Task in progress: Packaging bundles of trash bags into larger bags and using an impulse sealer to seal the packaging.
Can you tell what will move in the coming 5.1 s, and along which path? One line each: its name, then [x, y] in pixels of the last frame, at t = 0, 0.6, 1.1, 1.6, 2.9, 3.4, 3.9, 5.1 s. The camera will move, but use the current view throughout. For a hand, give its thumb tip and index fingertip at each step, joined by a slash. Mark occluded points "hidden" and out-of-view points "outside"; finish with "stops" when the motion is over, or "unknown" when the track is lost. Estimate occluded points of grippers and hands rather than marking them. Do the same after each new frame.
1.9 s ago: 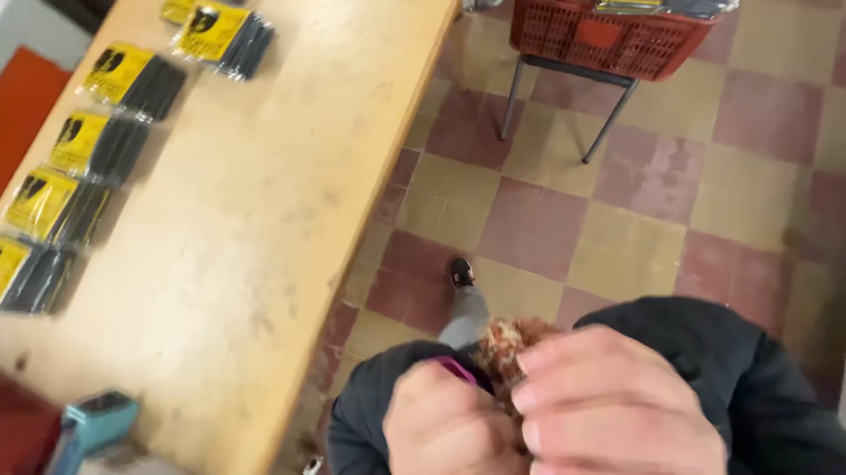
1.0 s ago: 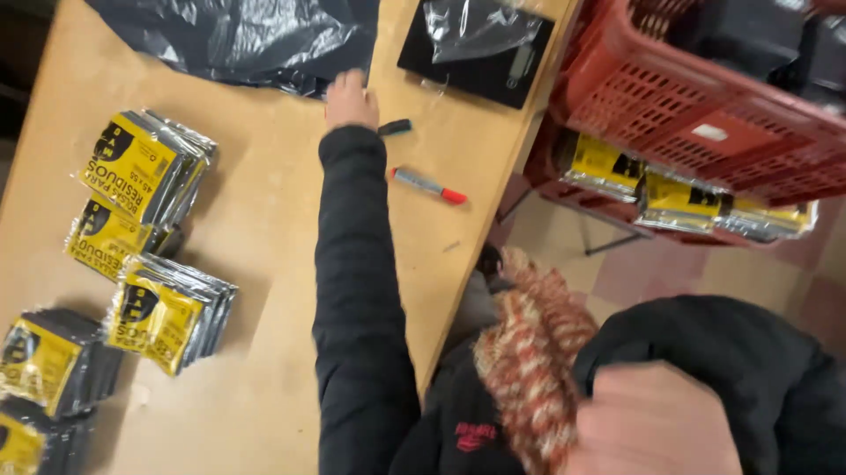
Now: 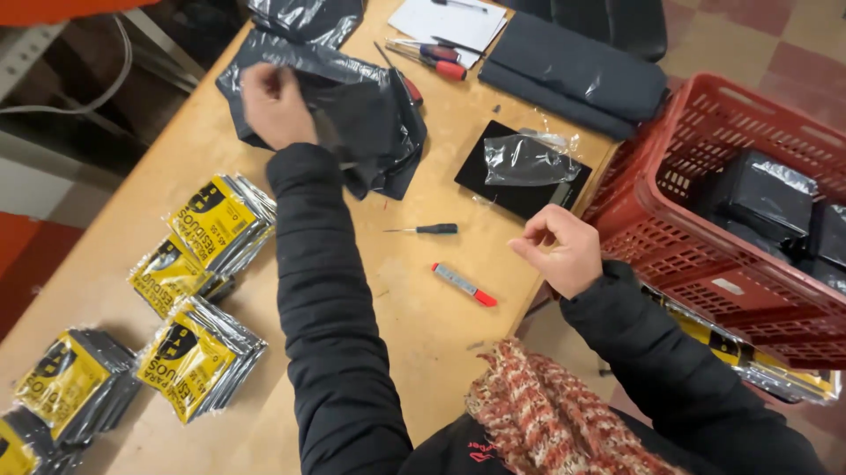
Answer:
black plastic bag: [337, 119] [328, 262] [351, 472] outside outside outside outside [327, 443]
left hand: [284, 67]/[277, 68] [336, 383]/[325, 407] outside outside outside outside outside outside
right hand: [515, 242]/[530, 236] [372, 358]/[356, 324] outside outside outside [295, 427]/[293, 416] [305, 369]/[298, 366] [361, 427]/[352, 394]

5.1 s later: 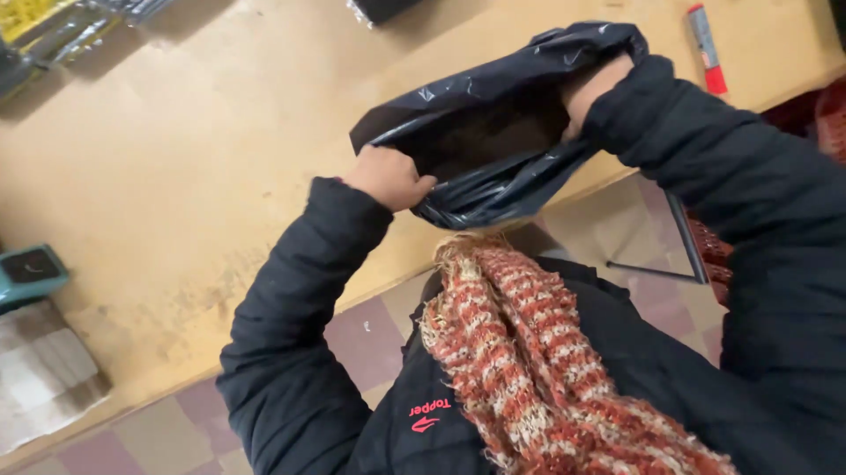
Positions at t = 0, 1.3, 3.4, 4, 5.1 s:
black plastic bag: [496, 129] [516, 72] outside [517, 86] [519, 96]
stack of yellow trash bag packs: [386, 9] [386, 9] outside [508, 84] [516, 93]
left hand: [438, 186]/[413, 203] [490, 147]/[480, 115] outside [555, 203]/[540, 197] [497, 146]/[487, 120]
right hand: [540, 134]/[540, 100] [553, 51]/[535, 31] outside [521, 63]/[516, 69] [526, 78]/[517, 88]

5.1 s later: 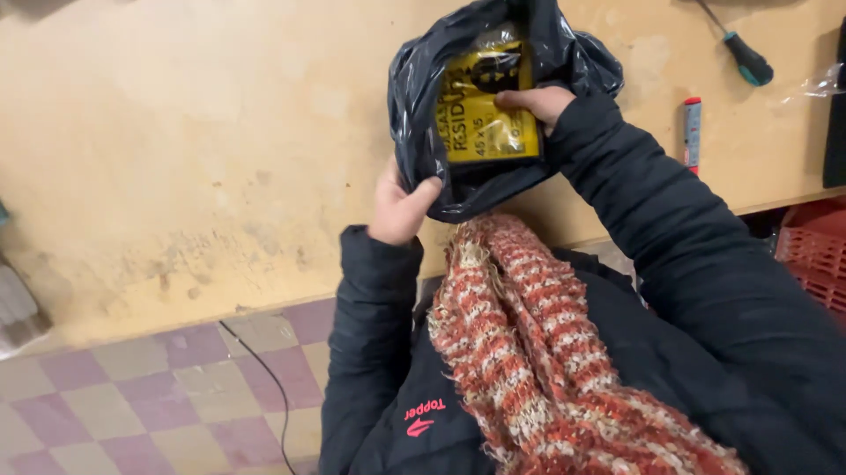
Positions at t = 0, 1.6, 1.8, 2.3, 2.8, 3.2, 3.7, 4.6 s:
stack of yellow trash bag packs: [489, 108] [457, 138] stops
stack of yellow trash bag packs: hidden outside outside outside outside [298, 27] [302, 77] [181, 110]
left hand: [437, 181]/[435, 149] [423, 176]/[427, 165] outside outside outside [290, 94]/[311, 86] [243, 92]/[231, 97] [124, 130]/[130, 93]
right hand: [499, 98]/[492, 102] [486, 96]/[486, 101] outside unknown

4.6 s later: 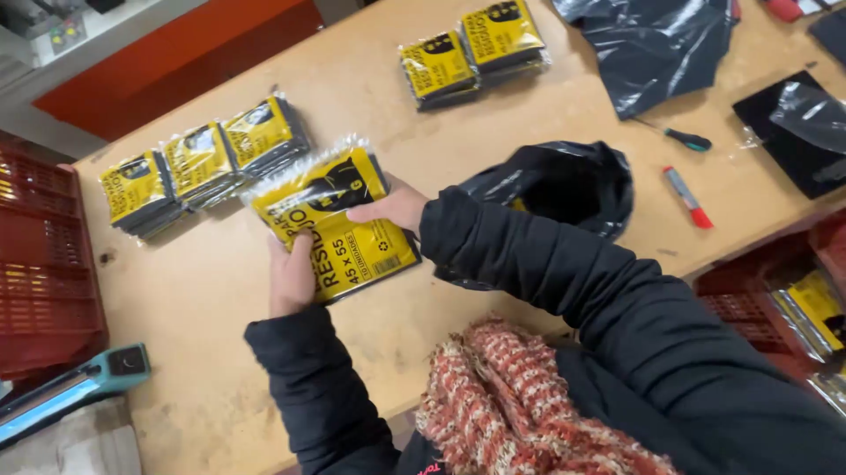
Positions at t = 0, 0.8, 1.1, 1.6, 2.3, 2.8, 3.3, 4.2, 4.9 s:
black plastic bag: [549, 205] [549, 205] [549, 205] [549, 205] [512, 214] [542, 190] [540, 196] [549, 182] [558, 159]
stack of yellow trash bag packs: [337, 222] [558, 286] [583, 304] [549, 199] [535, 208] [527, 226] [531, 221] [538, 205] [475, 213]
left hand: [305, 236]/[307, 218] [577, 294]/[538, 270] [592, 321]/[556, 308] [520, 205]/[512, 199] [596, 281]/[564, 275] [610, 251]/[611, 244] [469, 186]/[471, 184] [578, 214]/[557, 180] [551, 221]/[543, 193]
right hand: [348, 219]/[335, 195] [578, 269]/[545, 267] [597, 291]/[570, 293] [565, 186]/[546, 197] [551, 196]/[544, 191] [552, 211]/[555, 190] [554, 208]/[556, 186] [583, 214]/[590, 199] [608, 168]/[608, 173]

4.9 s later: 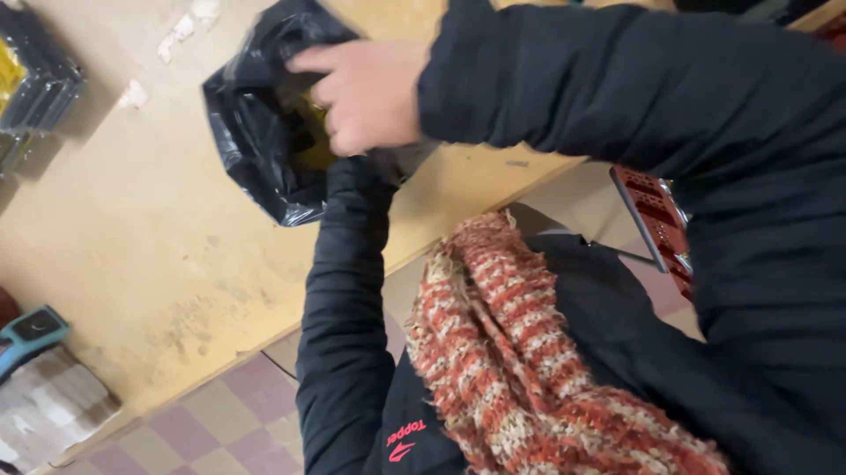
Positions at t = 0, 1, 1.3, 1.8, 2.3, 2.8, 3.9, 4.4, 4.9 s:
black plastic bag: [304, 116] [328, 92] [319, 139] [314, 142] [317, 129] [406, 101] [400, 141] stops
stack of yellow trash bag packs: [315, 129] hidden hidden hidden hidden [311, 152] stops
stack of yellow trash bag packs: [33, 82] [33, 82] [33, 82] [33, 82] [33, 82] [33, 82] [33, 82] [14, 70] [74, 75]
left hand: [407, 129]/[391, 92] [192, 194]/[189, 195] [218, 316]/[149, 280] [328, 152]/[321, 113] [298, 171]/[277, 117] [360, 178]/[363, 175] [201, 157]/[195, 142] [115, 118]/[150, 106] [80, 122]/[103, 109]
right hand: [366, 127]/[370, 132] outside [451, 85]/[411, 37] [292, 189]/[283, 179] [340, 187]/[324, 175] [459, 179]/[425, 112] [138, 124]/[114, 91] outside [45, 45]/[74, 25]

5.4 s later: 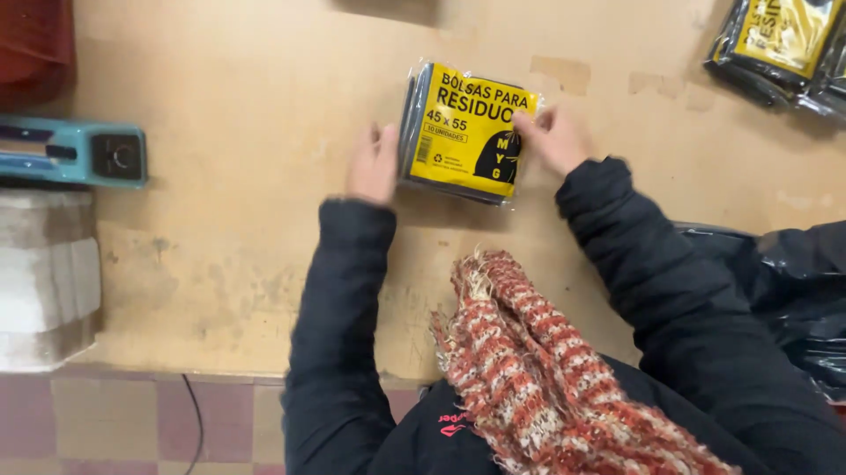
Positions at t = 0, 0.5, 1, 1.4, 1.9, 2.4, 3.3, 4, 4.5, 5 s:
black plastic bag: [773, 297] [773, 297] [773, 297] [685, 245] [835, 294] [810, 324] outside [701, 284] stops
stack of yellow trash bag packs: [469, 135] [460, 158] [750, 266] outside [780, 349] [795, 310] [717, 238] hidden hidden hidden
stack of yellow trash bag packs: outside outside outside outside outside outside outside outside outside [421, 70]
left hand: [391, 134]/[385, 127] [430, 177]/[432, 184] [618, 250]/[618, 191] [696, 228]/[711, 217] [739, 276]/[784, 241] [753, 412]/[728, 382] [828, 213]/[818, 217] [424, 67]/[422, 67] outside [382, 88]/[352, 70]
right hand: [517, 116]/[536, 122] [450, 140]/[449, 132] [717, 223]/[690, 178] outside [731, 309]/[711, 292] [745, 264]/[725, 250] [659, 241]/[688, 205] [602, 23]/outside outside [462, 28]/[469, 52]

